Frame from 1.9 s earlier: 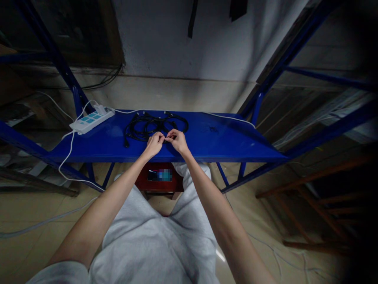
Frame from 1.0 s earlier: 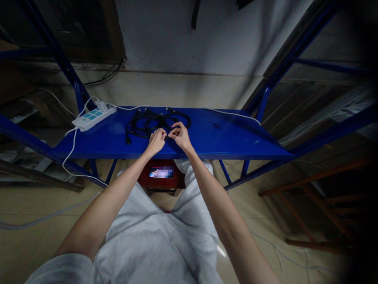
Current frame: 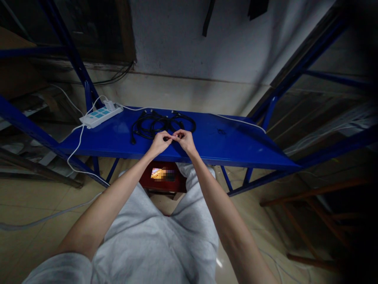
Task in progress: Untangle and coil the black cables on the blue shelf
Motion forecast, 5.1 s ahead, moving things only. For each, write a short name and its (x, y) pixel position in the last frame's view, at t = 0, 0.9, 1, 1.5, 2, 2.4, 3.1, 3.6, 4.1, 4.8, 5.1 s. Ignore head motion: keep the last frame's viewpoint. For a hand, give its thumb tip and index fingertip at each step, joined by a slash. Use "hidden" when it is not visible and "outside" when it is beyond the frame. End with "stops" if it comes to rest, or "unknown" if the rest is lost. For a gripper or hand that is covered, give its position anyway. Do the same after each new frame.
left hand: (172, 140)/(174, 139) (172, 139)/(171, 139) (172, 139)/(171, 140) (170, 138)/(170, 137) (171, 138)/(174, 138) (173, 140)/(173, 139) (170, 139)/(170, 136) (170, 137)/(168, 137) (171, 138)/(173, 139) (171, 140)/(174, 131) (170, 139)/(172, 130)

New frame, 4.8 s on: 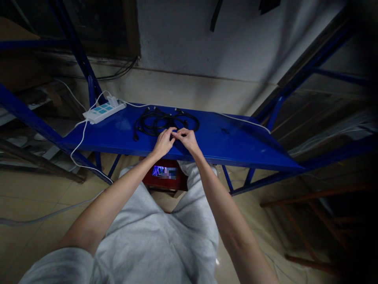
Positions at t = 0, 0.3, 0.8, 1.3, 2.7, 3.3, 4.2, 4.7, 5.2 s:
left hand: (174, 138)/(178, 129) (173, 136)/(176, 128) (173, 136)/(173, 124) (173, 135)/(174, 136) (176, 138)/(177, 138) (173, 135)/(176, 137) (168, 138)/(170, 132) (176, 140)/(170, 139) (174, 131)/(166, 132)
right hand: (173, 132)/(175, 138) (174, 132)/(174, 132) (174, 134)/(175, 135) (176, 135)/(177, 136) (175, 134)/(177, 135) (177, 132)/(176, 134) (193, 136)/(192, 129) (196, 136)/(198, 128) unknown

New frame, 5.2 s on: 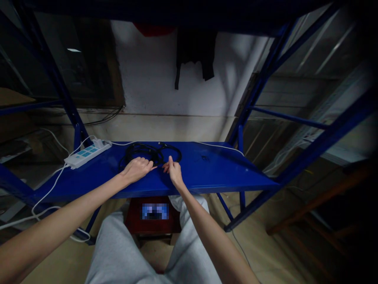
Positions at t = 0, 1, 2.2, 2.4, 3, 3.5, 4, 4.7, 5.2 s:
coiled black cable: (149, 159) (150, 165) (163, 169) (163, 168) stops
small black twist tie: (205, 159) (205, 159) (205, 159) (205, 159) (206, 159) (208, 159) (207, 160) (203, 150) (202, 149)
left hand: (155, 167)/(148, 168) (161, 172)/(160, 171) (160, 187)/(155, 184) (162, 185)/(155, 184) (165, 179)/(159, 179) stops

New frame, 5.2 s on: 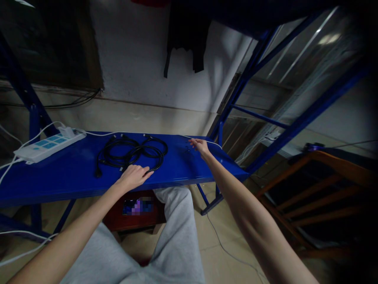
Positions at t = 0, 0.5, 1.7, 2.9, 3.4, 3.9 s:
small black twist tie: (189, 142) (156, 164) (149, 166) (145, 169) stops
left hand: (153, 172)/(146, 173) (152, 171)/(146, 173) (151, 171)/(144, 173) (151, 170)/(147, 170) (150, 170)/(148, 170) (146, 168)/(144, 173)
right hand: (191, 138)/(190, 141) (161, 163)/(156, 165) (152, 163)/(156, 165) (148, 167)/(157, 169) (153, 178)/(145, 165) (144, 176)/(146, 165)

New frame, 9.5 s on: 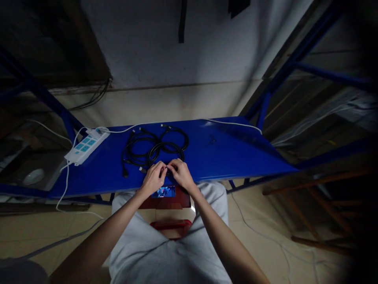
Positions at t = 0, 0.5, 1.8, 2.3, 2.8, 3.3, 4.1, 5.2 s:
coiled black cable: (165, 159) (167, 157) (164, 162) (164, 163) (164, 163) (163, 165) stops
right hand: (168, 165)/(168, 168) (169, 165)/(168, 169) (166, 170)/(167, 169) (165, 172)/(167, 169) stops

